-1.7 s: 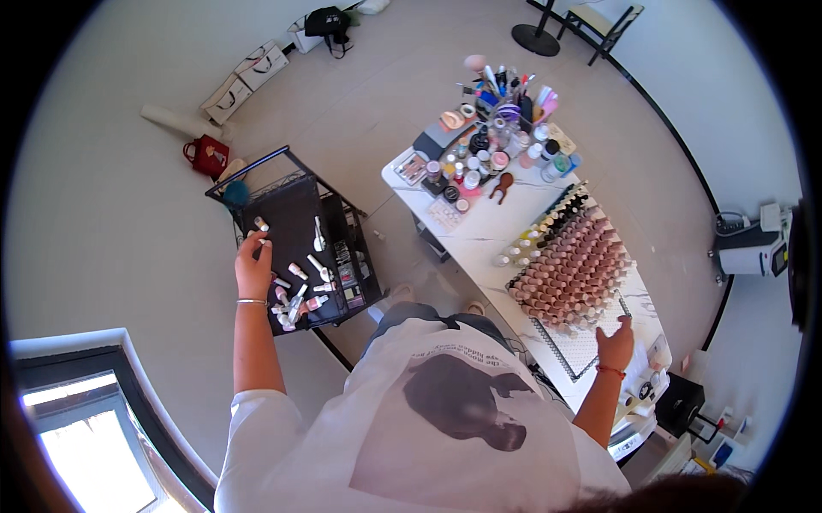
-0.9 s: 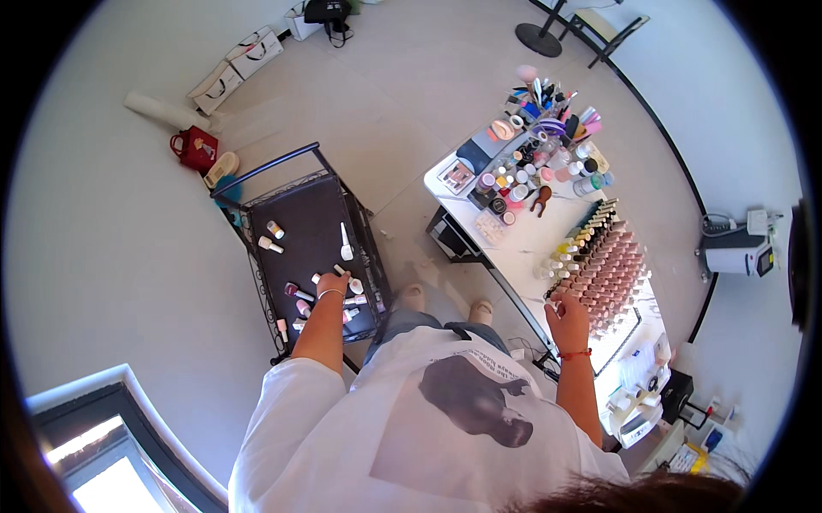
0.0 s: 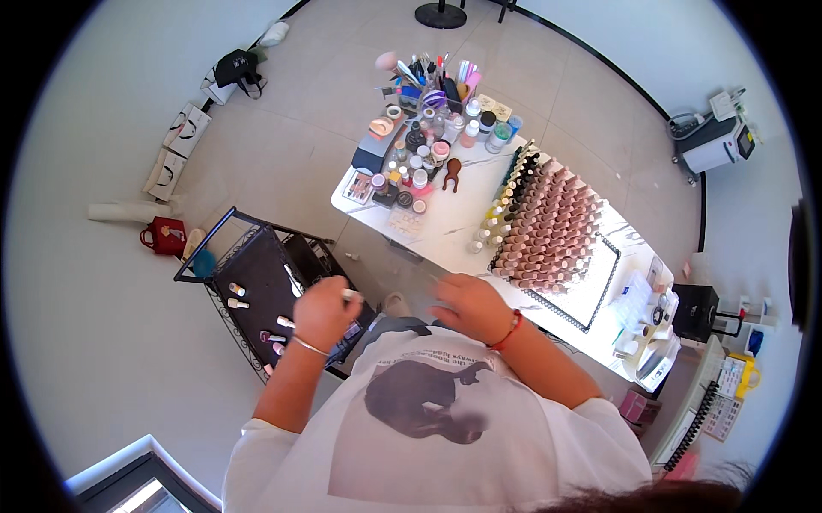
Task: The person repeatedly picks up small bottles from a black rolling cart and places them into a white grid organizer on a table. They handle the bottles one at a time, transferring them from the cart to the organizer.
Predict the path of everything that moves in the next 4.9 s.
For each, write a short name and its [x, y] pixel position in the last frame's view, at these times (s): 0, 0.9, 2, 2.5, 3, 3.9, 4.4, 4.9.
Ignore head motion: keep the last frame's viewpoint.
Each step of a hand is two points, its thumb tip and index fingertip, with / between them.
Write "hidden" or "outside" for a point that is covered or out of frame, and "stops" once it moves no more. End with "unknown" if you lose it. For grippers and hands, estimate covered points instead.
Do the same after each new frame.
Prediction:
pale nail polish bottle with white cap: [349, 295] [521, 242] [511, 248] [530, 246] [546, 279] [495, 249] [490, 255] [490, 247]
round white bottle with long cap: [294, 283] [294, 283] [294, 283] [297, 283] [297, 281] [362, 274] [364, 289] [365, 295]
left hand: [358, 297]/[343, 295] [366, 292]/[360, 283] [281, 342]/[280, 341] [308, 293]/[297, 290] [307, 290]/[298, 288] [363, 284]/[359, 274] [364, 298]/[358, 290] [368, 302]/[361, 295]
right hand: [433, 312]/[433, 296] [526, 250]/[531, 241] [507, 246]/[512, 239] [513, 249]/[519, 243] [530, 274]/[532, 271] [504, 252]/[500, 245] [496, 255]/[504, 251] [495, 249]/[505, 247]

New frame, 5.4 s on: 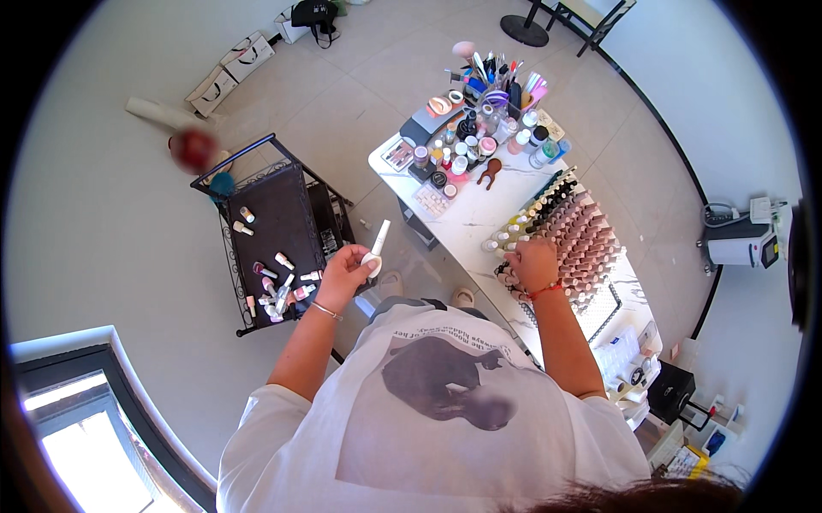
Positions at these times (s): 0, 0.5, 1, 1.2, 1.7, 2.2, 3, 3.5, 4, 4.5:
round white bottle with long cap: [375, 254] [374, 255] [425, 271] [443, 273] [505, 265] [502, 263] [503, 259] [502, 257] [499, 254] hidden
left hand: [374, 262]/[369, 254] [373, 264]/[369, 254] [412, 291]/[412, 269] [429, 286]/[431, 260] [377, 260]/[376, 245] [371, 270]/[373, 258] [369, 269]/[372, 261] [367, 269]/[370, 261] [300, 280]/[300, 276] [258, 276]/[255, 270]
right hand: [508, 257]/[519, 258] [509, 256]/[521, 257] [464, 268]/[467, 251] [468, 272]/[470, 259] [516, 267]/[519, 263] [511, 266]/[515, 262] [508, 264]/[513, 259] [509, 263]/[515, 259] [505, 259]/[506, 250] [445, 265]/[444, 259]

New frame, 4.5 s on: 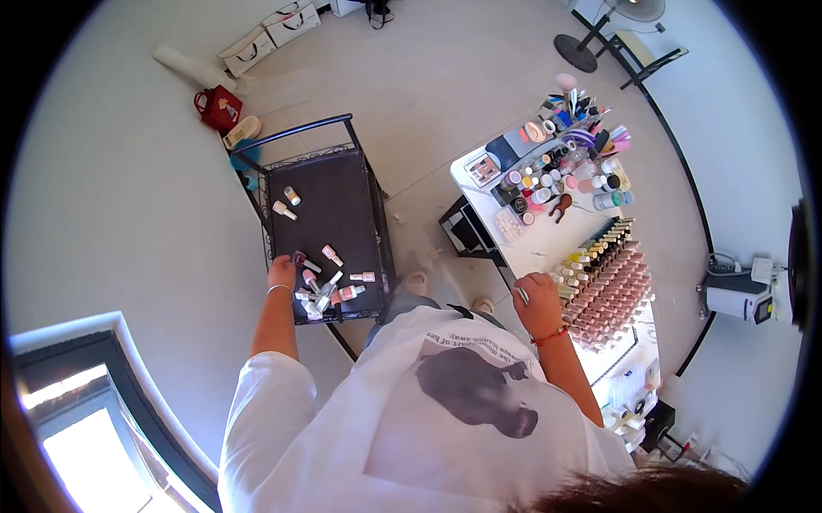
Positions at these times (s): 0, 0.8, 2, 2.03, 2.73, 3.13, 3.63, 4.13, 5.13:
cream nail polish bottle: [283, 210] [282, 208] [601, 312] [604, 313] [567, 301] [561, 296] [559, 297] [557, 296] hidden
left hand: [290, 263]/[287, 256] [295, 221]/[289, 215] [550, 301]/[573, 282] [539, 298]/[560, 277] [422, 296]/[428, 272] [388, 292]/[390, 271] [339, 283]/[339, 265] [320, 277]/[319, 265] [324, 273]/[318, 268]
right hand: [518, 293]/[520, 288] [527, 318]/[530, 315] [567, 305]/[575, 298] [567, 306]/[576, 299] [557, 304]/[564, 302] [554, 303]/[562, 301] [556, 299]/[561, 301] [557, 300]/[564, 300] [522, 309]/[528, 312]

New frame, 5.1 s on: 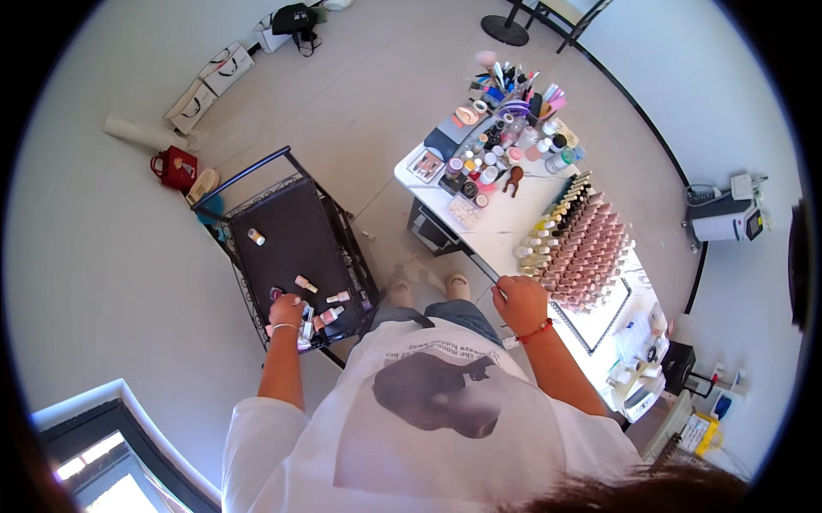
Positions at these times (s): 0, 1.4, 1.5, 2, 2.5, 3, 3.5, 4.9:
pale blue nail polish bottle: [304, 309] [563, 167] [561, 166] [559, 170] [565, 168] [567, 172] hidden hidden
pink nail polish bottle with black cap: hidden hidden hidden [322, 322] [322, 322] [317, 323] [331, 299] [555, 179]
left hand: [305, 302]/[298, 299] [336, 315]/[333, 307] [334, 327]/[332, 320] [336, 351]/[330, 344] [315, 339]/[312, 336] [321, 330]/[311, 336] [338, 306]/[331, 296] unknown
right hand: [496, 290]/[503, 292] [563, 173]/[564, 169] [562, 172]/[563, 167] [559, 171]/[562, 168] [563, 167]/[566, 162] [521, 234]/[523, 230] [465, 265]/[463, 255] [558, 176]/[565, 171]

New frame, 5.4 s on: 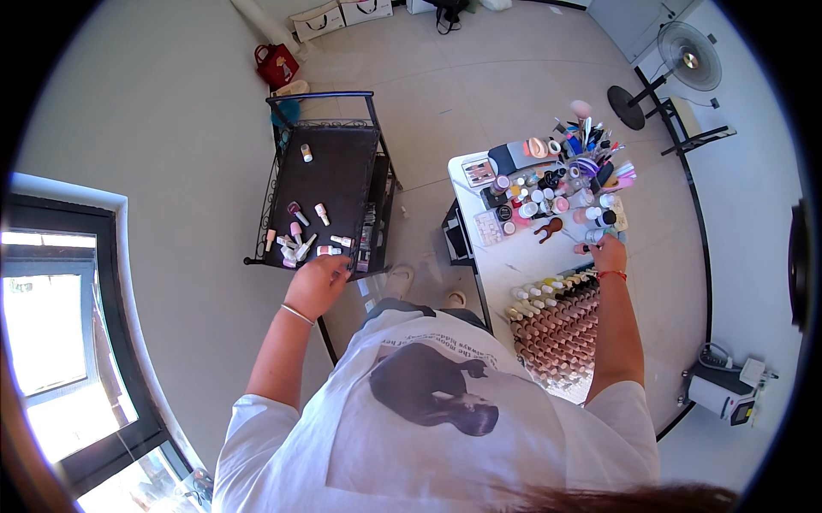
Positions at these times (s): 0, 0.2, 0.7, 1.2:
left hand: [345, 274]/[347, 263] [326, 261]/[327, 251] [286, 243]/[284, 238] [307, 253]/[299, 245]
right hand: [592, 247]/[600, 246] [592, 248]/[600, 247] [595, 248]/[603, 247] [533, 273]/[538, 273]

